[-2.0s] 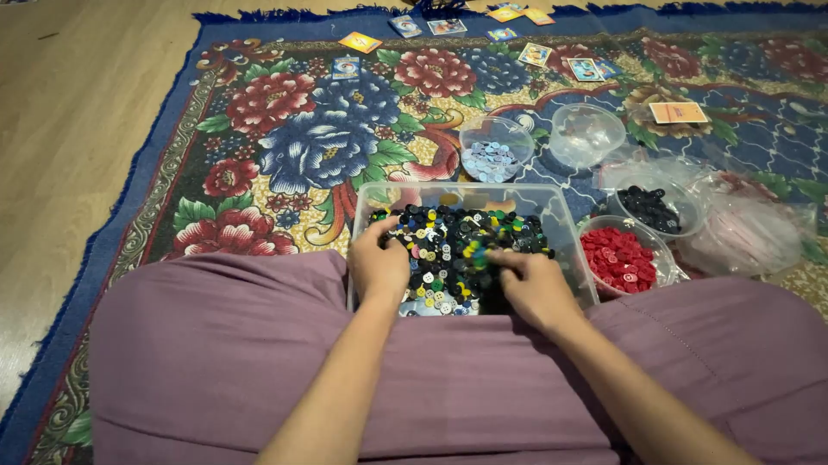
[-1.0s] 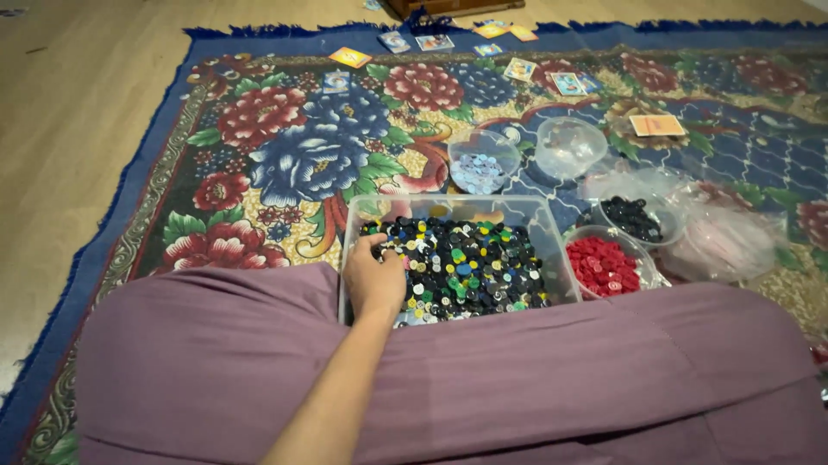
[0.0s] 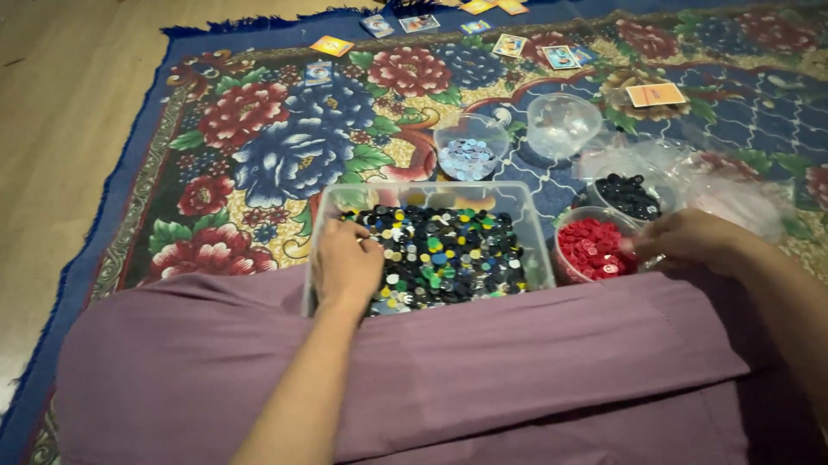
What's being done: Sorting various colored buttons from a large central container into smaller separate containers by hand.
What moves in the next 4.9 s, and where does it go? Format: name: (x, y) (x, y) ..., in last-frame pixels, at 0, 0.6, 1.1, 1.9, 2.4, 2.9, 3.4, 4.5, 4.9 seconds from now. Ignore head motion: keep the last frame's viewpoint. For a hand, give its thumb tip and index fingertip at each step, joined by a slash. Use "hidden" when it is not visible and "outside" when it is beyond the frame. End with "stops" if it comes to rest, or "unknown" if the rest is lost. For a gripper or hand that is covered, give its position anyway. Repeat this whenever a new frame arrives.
clear tub of red buttons: (595, 248) (603, 194) (610, 181) (605, 192) stops
clear round plastic tub: (563, 125) (563, 125) (563, 125) (563, 125) (563, 125) (573, 114) (548, 245) (572, 245) (572, 245)
left hand: (367, 244)/(367, 240) (365, 236)/(370, 237) (372, 234)/(376, 236) (373, 233)/(380, 236) (375, 235)/(380, 238) (370, 230)/(375, 229) (336, 250)/(323, 236) (399, 258)/(402, 240) (448, 279)/(446, 273)
right hand: (630, 251)/(636, 259) (642, 223)/(643, 220) (549, 212)/(533, 192) (541, 196)/(547, 192) (523, 160)/(518, 154) (575, 149)/(581, 145) (559, 289)/(560, 290) (497, 274)/(485, 265) (474, 268)/(472, 263)

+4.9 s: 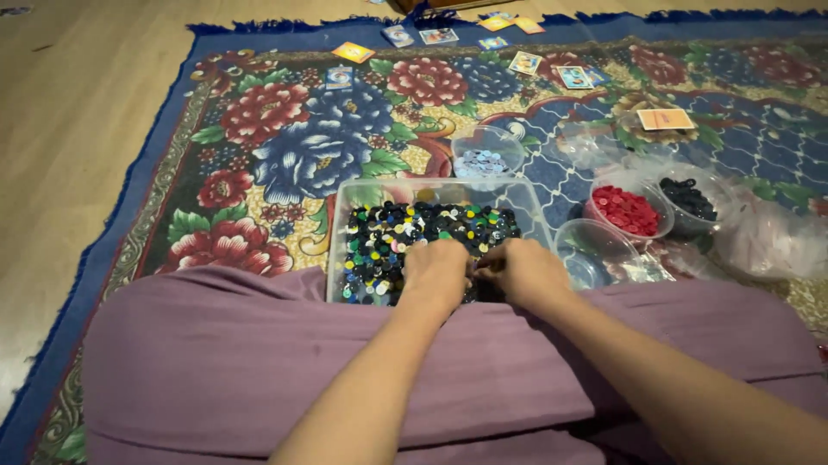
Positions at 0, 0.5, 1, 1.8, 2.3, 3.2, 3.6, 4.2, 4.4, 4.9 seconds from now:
left hand: (461, 285)/(458, 279) (484, 257)/(487, 256) (419, 244)/(425, 241) (447, 253)/(445, 258) (409, 225)/(427, 236) (450, 255)/(445, 260) (428, 207)/(426, 253) (444, 253)/(442, 259) (452, 296)/(458, 287) (449, 299)/(445, 303)
right hand: (487, 276)/(485, 270) (498, 262)/(499, 246) (602, 238)/(603, 220) (485, 288)/(481, 279) (512, 252)/(505, 242) (510, 232)/(511, 251) (520, 218)/(511, 248) (512, 229)/(517, 264) (510, 250)/(506, 251) (514, 244)/(513, 265)

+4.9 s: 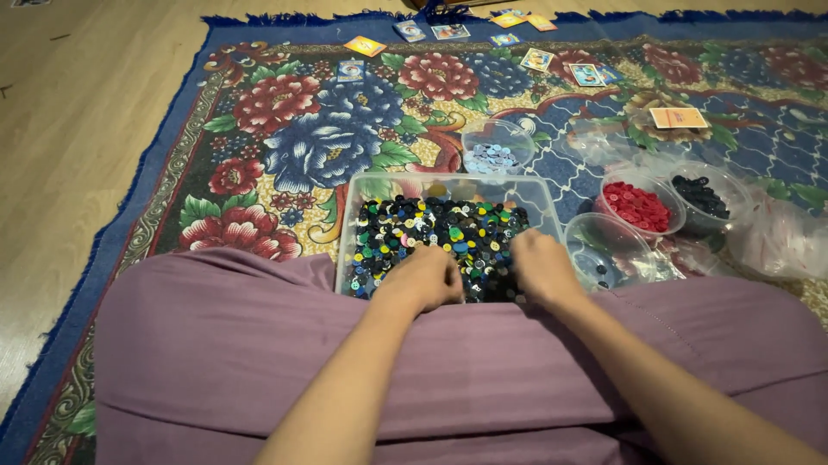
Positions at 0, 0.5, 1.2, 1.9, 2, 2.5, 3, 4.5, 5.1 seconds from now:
left hand: (457, 291)/(452, 296) (426, 224)/(439, 240) (428, 271)/(429, 279) (431, 282)/(441, 273) (428, 289)/(438, 280) (422, 236)/(428, 241) (408, 217)/(417, 245) (410, 224)/(416, 225) (430, 272)/(439, 267)
right hand: (522, 238)/(520, 259) (497, 241)/(507, 258) (520, 224)/(514, 235) (460, 285)/(458, 277) (460, 280)/(461, 280) (501, 220)/(504, 241) (511, 217)/(509, 229) (460, 237)/(465, 248) (441, 284)/(440, 275)

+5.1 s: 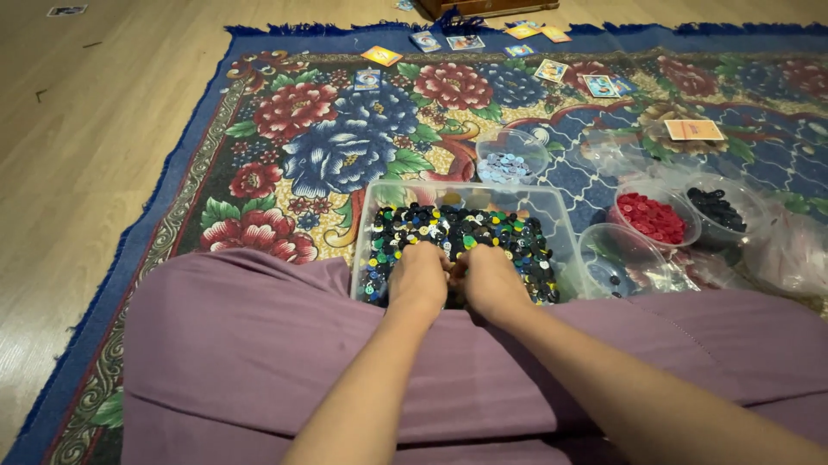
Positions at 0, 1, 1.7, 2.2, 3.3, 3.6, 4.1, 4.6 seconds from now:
left hand: (443, 278)/(452, 273) (378, 217)/(395, 232) (430, 277)/(435, 261) (432, 278)/(437, 276) (390, 204)/(382, 236) (432, 228)/(442, 254) (421, 277)/(417, 271) (390, 227)/(384, 236)
right hand: (453, 290)/(452, 281) (441, 297)/(439, 288) (491, 220)/(480, 241) (455, 287)/(456, 274) (500, 226)/(518, 247) (484, 233)/(485, 255) (456, 262)/(455, 256) (450, 290)/(453, 288)

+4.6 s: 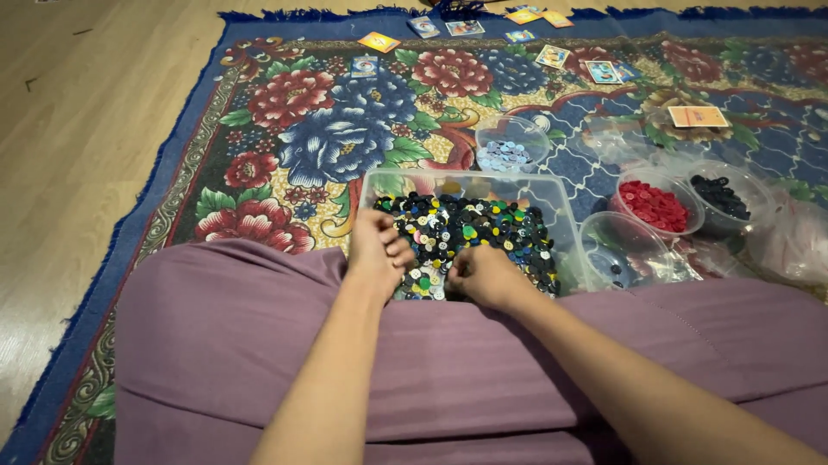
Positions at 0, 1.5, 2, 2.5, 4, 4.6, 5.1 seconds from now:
left hand: (386, 216)/(381, 225) (400, 261)/(394, 262) (410, 254)/(408, 262) (427, 279)/(435, 271) (588, 190)/(620, 202) (627, 205)/(613, 210) (471, 227)/(471, 189)
right hand: (448, 279)/(451, 278) (449, 275)/(450, 264) (459, 259)/(454, 257) (501, 219)/(510, 232) (630, 214)/(654, 181) (621, 239)/(644, 178) (594, 219)/(606, 195)

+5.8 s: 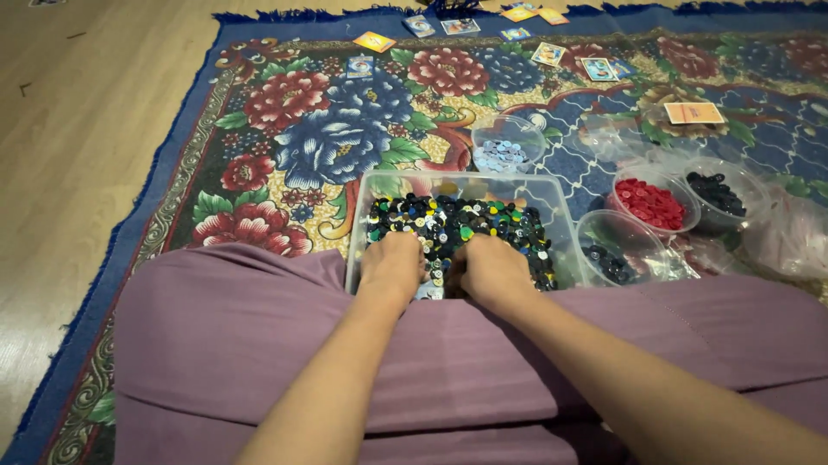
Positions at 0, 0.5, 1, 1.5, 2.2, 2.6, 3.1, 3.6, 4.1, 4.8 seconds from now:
left hand: (420, 275)/(420, 272) (406, 262)/(400, 259) (399, 264)/(392, 253) (394, 272)/(397, 264) (422, 271)/(426, 272) (425, 272)/(423, 271) (636, 226)/(629, 231) (464, 229)/(468, 230) (469, 236)/(463, 239) (510, 230)/(517, 215)
right hand: (467, 282)/(455, 276) (450, 254)/(445, 246) (439, 277)/(435, 273) (448, 278)/(442, 268) (498, 230)/(490, 234) (652, 217)/(656, 209) (639, 251)/(640, 232) (648, 242)/(637, 223) (627, 242)/(618, 227) (611, 225)/(605, 208)

